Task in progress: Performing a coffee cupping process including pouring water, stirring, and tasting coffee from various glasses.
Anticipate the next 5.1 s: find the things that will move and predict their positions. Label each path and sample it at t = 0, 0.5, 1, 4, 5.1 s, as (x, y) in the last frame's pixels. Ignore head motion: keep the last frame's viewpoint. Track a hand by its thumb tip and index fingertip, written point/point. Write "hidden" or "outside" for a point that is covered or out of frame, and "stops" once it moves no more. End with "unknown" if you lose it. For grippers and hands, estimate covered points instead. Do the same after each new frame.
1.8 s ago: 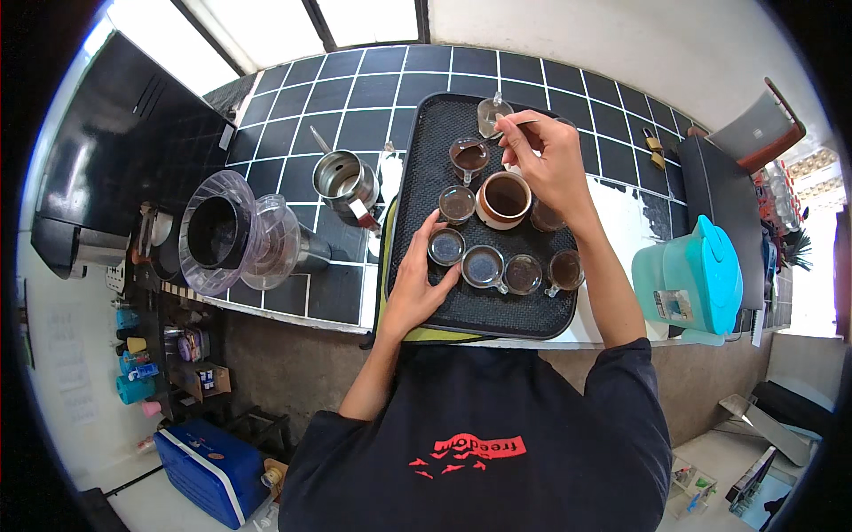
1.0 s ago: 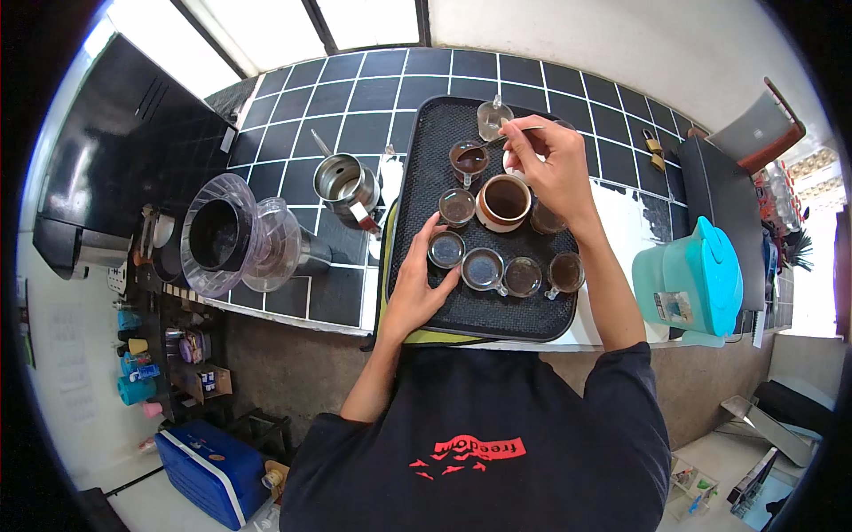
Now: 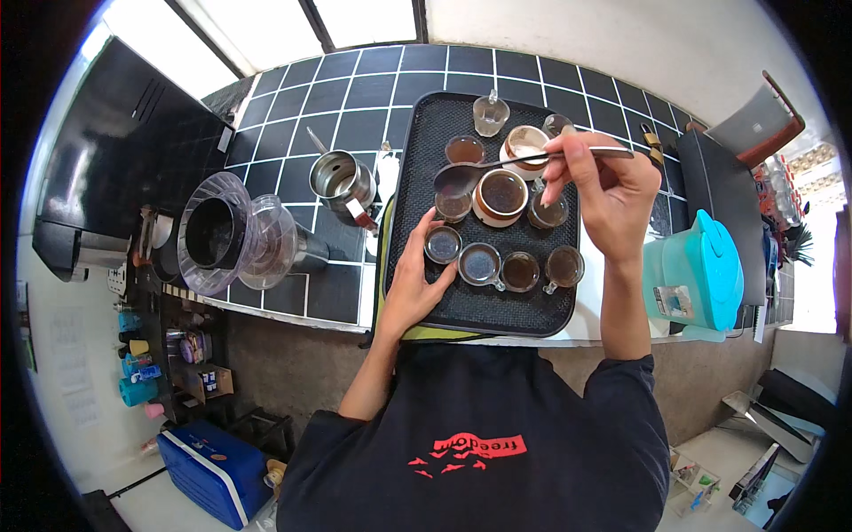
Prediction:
long metal spoon: (530, 158) (487, 216) (471, 219) (468, 229) (465, 231)
right hand: (565, 142)/(548, 145) (502, 207)/(492, 208) (480, 215)/(475, 211) (473, 228)/(470, 222) (471, 238)/(467, 229)

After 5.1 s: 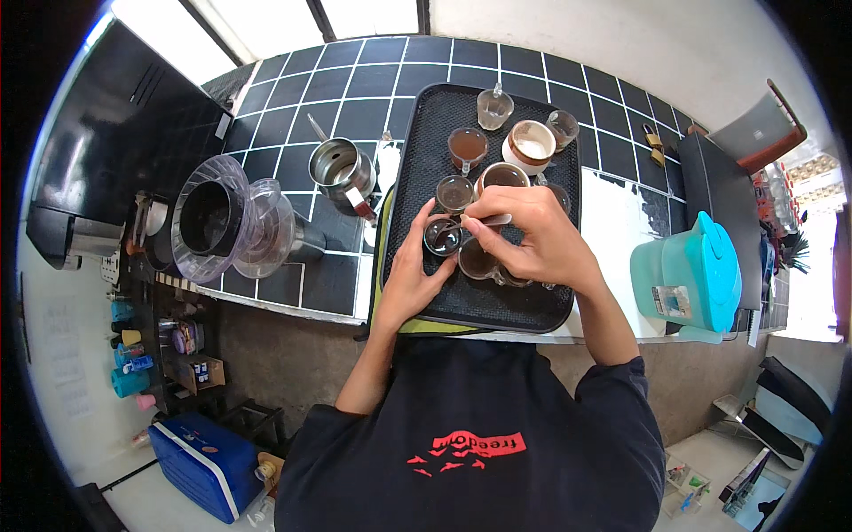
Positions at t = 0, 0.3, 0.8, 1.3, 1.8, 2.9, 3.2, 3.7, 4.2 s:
long metal spoon: (467, 223) (483, 218) (548, 226) (535, 256) (519, 258) (526, 255) (526, 256) (520, 258) (527, 252)
right hand: (473, 230)/(468, 222) (495, 222)/(491, 212) (569, 223)/(559, 222) (550, 252)/(541, 254) (528, 260)/(524, 261) (539, 256)/(535, 256) (534, 260)/(533, 252) (527, 261)/(524, 255) (532, 253)/(539, 249)

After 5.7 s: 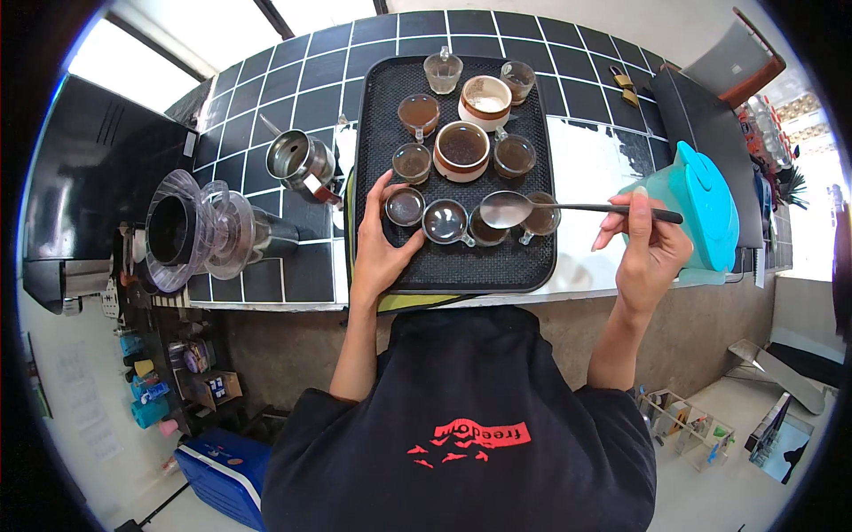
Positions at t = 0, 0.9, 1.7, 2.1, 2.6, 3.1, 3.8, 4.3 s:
long metal spoon: (579, 206) (527, 228) (524, 221) stops
right hand: (634, 197)/(614, 198) (534, 233)/(537, 226) (530, 220)/(532, 217) (528, 215)/(532, 213) (533, 211)/(533, 210) stops

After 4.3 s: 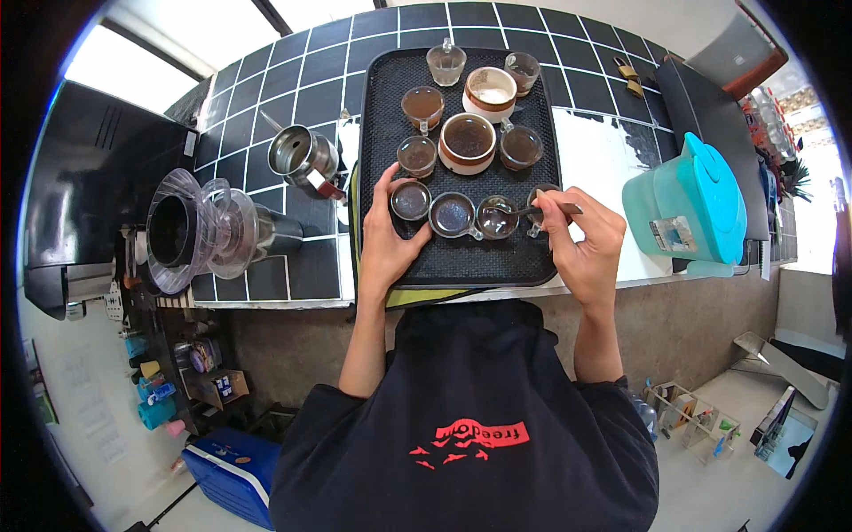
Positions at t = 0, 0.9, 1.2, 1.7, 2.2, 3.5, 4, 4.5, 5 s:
long metal spoon: (534, 210) (580, 206) (586, 203) (589, 217) (555, 217) (161, 197) (158, 216) (173, 219) (173, 219)
steel gooseneck kettle: (302, 158) (302, 158) (302, 158) (302, 158) (302, 158) (302, 158) (313, 155) (323, 152) (332, 150)
left hand: (435, 225)/(399, 162) (433, 228)/(388, 158) (429, 232)/(391, 166) (421, 238)/(380, 173) (409, 244)/(366, 187) (199, 388)/(168, 319) (229, 271)/(176, 207) (236, 255)/(191, 209) (229, 258)/(189, 216)
right hand: (541, 201)/(540, 200) (608, 199)/(595, 197) (629, 193)/(610, 198) (638, 206)/(616, 215) (625, 212)/(595, 218) (197, 73)/(218, 98) (188, 157)/(205, 143) (341, 169)/(357, 135) (336, 154)/(344, 162)

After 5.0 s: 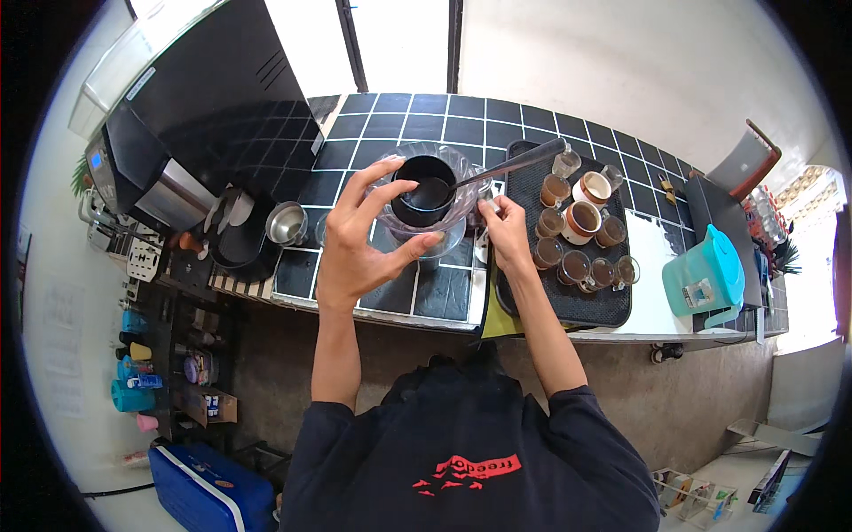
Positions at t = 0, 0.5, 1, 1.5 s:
steel gooseneck kettle: (482, 199) (533, 163) (598, 151) (577, 120)
left hand: (440, 238)/(413, 187) (433, 218)/(415, 166) (433, 219)/(429, 143) (443, 217)/(442, 142)
right hand: (476, 205)/(478, 214) (559, 169)/(561, 180) (641, 125)/(655, 141) (605, 87)/(627, 100)

